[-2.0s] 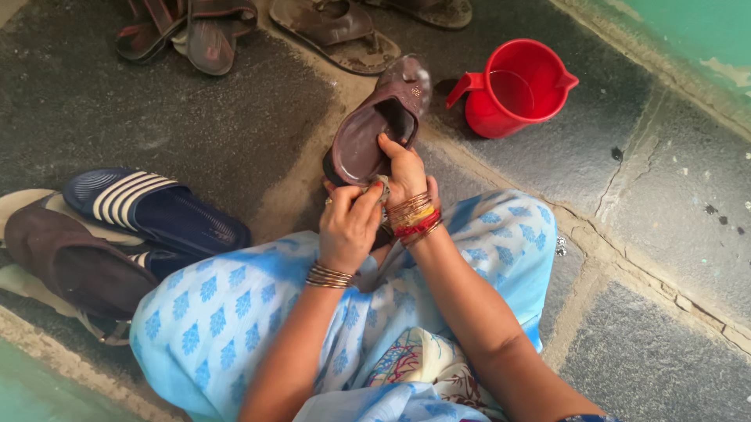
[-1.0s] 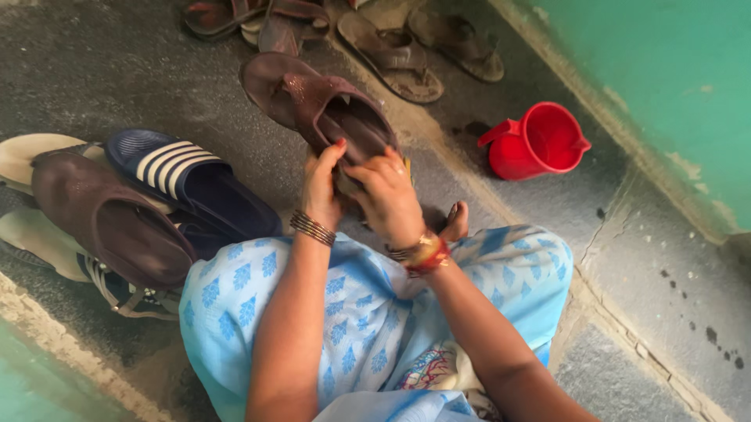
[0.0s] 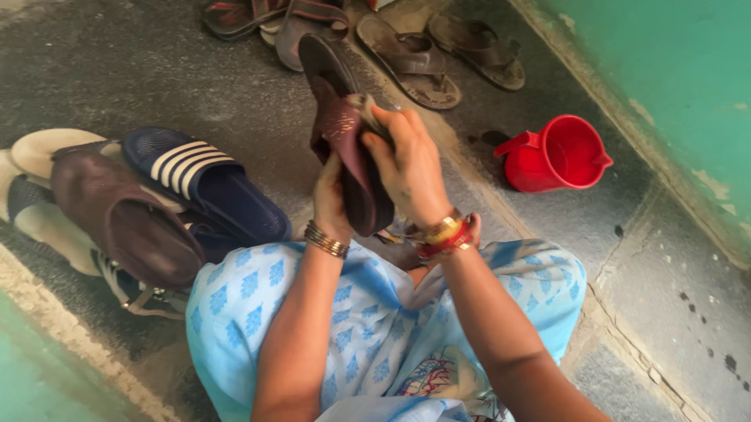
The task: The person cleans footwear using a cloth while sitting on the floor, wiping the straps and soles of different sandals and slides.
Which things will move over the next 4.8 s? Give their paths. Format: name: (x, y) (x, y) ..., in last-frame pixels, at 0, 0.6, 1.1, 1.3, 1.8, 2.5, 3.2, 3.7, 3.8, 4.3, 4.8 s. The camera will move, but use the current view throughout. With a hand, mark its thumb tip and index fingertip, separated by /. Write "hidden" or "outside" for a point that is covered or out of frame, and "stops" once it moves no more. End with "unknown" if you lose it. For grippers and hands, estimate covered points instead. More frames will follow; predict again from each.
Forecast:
brown thong sandal: (345, 135) (316, 136) (370, 153) (395, 164) (397, 176) (399, 198) (381, 174) (352, 172) (349, 161) (361, 176) (354, 189)
multicoloured cloth: (373, 123) (377, 221) (369, 144) (409, 171) (434, 201) (427, 192) (412, 191) (432, 191) (400, 199) (397, 226) (412, 220)
left hand: (334, 148)/(358, 135) (312, 142)/(331, 138) (365, 164)/(371, 147) (386, 182)/(380, 149) (393, 191)/(372, 155) (398, 200)/(380, 171) (380, 184)/(376, 172) (348, 174)/(344, 170) (343, 171)/(344, 167) (354, 191)/(354, 183) (345, 202)/(340, 188)
right hand: (369, 140)/(374, 109) (379, 223)/(375, 208) (384, 149)/(380, 124) (415, 183)/(418, 163) (416, 128)/(419, 114) (405, 156)/(384, 149) (409, 147)/(402, 129) (444, 166)/(454, 153) (391, 172)/(396, 153) (385, 192)/(383, 182) (373, 206)/(376, 204)

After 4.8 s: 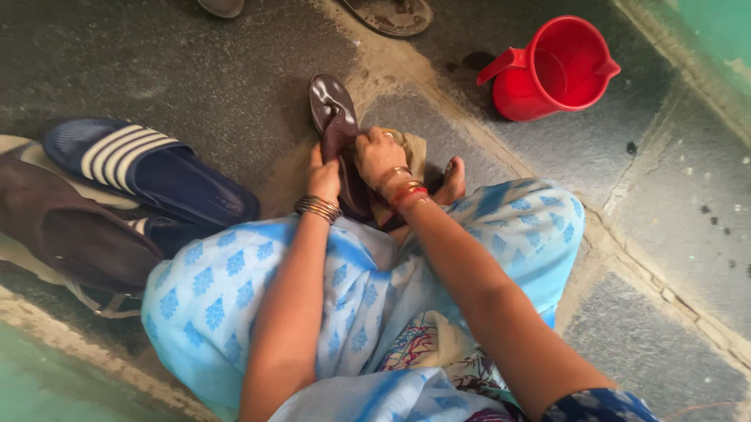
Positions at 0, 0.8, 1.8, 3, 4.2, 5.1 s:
brown thong sandal: (339, 141) (337, 142) (336, 136) (301, 104) (345, 163) (339, 178)
multicoloured cloth: (401, 164) (394, 161) (393, 176) (368, 113) (415, 153) (413, 168)
left hand: (332, 156)/(325, 142) (312, 154)/(305, 147) (338, 146)/(332, 145) (232, 111)/(270, 96) (343, 168)/(347, 164) (337, 198)/(329, 175)
right hand: (357, 156)/(360, 153) (335, 159)/(330, 142) (427, 139)/(422, 135) (376, 50)/(380, 15) (458, 71)/(459, 54) (459, 128)/(454, 109)

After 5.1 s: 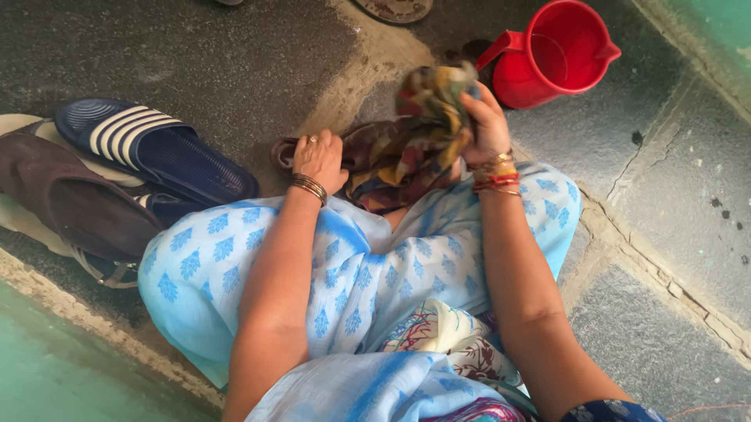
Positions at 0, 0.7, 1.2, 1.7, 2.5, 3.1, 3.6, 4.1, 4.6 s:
brown thong sandal: (346, 150) (345, 137) (347, 97) (354, 108) (357, 102) (356, 123) (324, 100) (278, 42) (299, 75)
multicoloured cloth: (417, 138) (391, 151) (396, 180) (357, 105) (439, 110) (381, 96) (415, 117) (333, 102) (406, 74)
left hand: (343, 170)/(336, 147) (341, 149)/(328, 120) (320, 107)/(299, 95) (316, 106)/(333, 93) (306, 107)/(341, 94) (312, 118)/(343, 111) (270, 97)/(302, 77) (226, 53)/(283, 31) (273, 80)/(279, 60)
right hand: (463, 98)/(458, 79) (376, 141)/(366, 118) (389, 174)/(374, 159) (343, 105)/(340, 65) (459, 100)/(460, 56) (394, 126)/(376, 93) (430, 107)/(430, 68) (322, 140)/(299, 104) (421, 10)/outside

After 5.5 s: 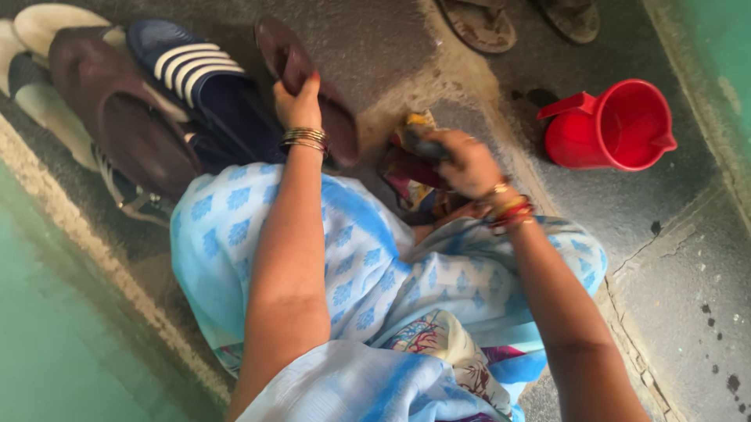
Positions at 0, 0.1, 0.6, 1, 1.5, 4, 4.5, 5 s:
brown thong sandal: (307, 91) (292, 86) (299, 116) stops
multicoloured cloth: (417, 164) (438, 156) (424, 126) (429, 112) (437, 161) hidden hidden (533, 198)
red-stitched cross-strap sandal: outside outside outside outside (523, 20) (652, 165) (614, 153) (524, 100)
left hand: (310, 69)/(277, 68) (303, 88)/(256, 62) (349, 16)/outside outside (426, 110)/(419, 100) (514, 176)/(520, 136) (513, 175)/(513, 136) (438, 146)/(428, 95)
right hand: (447, 166)/(428, 136) (476, 154)/(469, 122) (435, 107)/(438, 81) (433, 100)/(430, 78) (468, 104)/(478, 87) unknown

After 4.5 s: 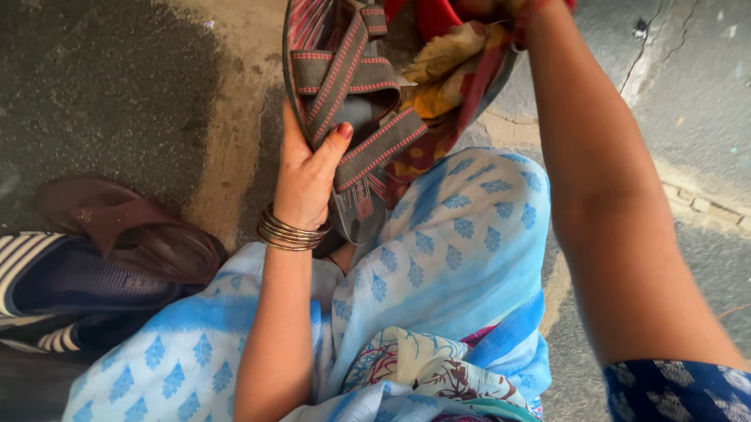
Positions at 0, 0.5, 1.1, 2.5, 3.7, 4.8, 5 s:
multicoloured cloth: hidden (439, 72) (426, 76) (431, 82) (312, 129) (146, 195) (170, 186)
red-stitched cross-strap sandal: (346, 108) (230, 127) (223, 140) (232, 145) (253, 172) (264, 134) (234, 109)
left hand: (347, 126)/(317, 78) (250, 161)/(197, 112) (228, 162)/(190, 126) (232, 166)/(197, 131) (242, 150)/(229, 122) outside (44, 117)/outside

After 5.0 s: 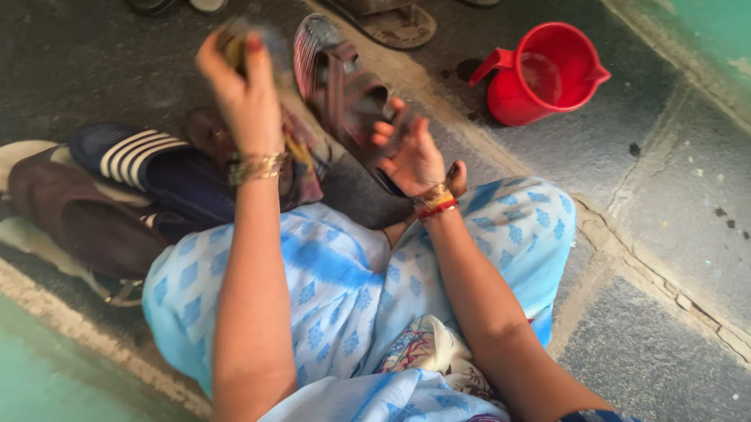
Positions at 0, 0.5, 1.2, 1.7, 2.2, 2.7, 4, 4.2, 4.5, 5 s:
multicoloured cloth: (287, 129) (301, 166) (277, 123) (281, 150) (292, 150) (307, 173) (341, 100) (333, 107) (343, 106) (357, 118)
red-stitched cross-strap sandal: (350, 100) (355, 137) (377, 105) (379, 120) (389, 137) (342, 129) (376, 172) stops
left hand: (256, 50)/(226, 36) (292, 82)/(282, 46) (238, 69)/(237, 58) (343, 124)/(341, 103) (332, 116)/(336, 106) (306, 109)/(309, 118) (308, 106)/(333, 110) (321, 107)/(342, 118) (325, 110)/(344, 119) (320, 108)/(337, 111)
right hand: (425, 123)/(395, 111) (436, 113)/(387, 114) (397, 109)/(397, 62) (396, 114)/(397, 104) (422, 108)/(400, 109) (385, 108)/(362, 87) (353, 140)/(333, 113) (357, 109)/(348, 90) (375, 96)/(362, 74) (375, 139)/(363, 128)

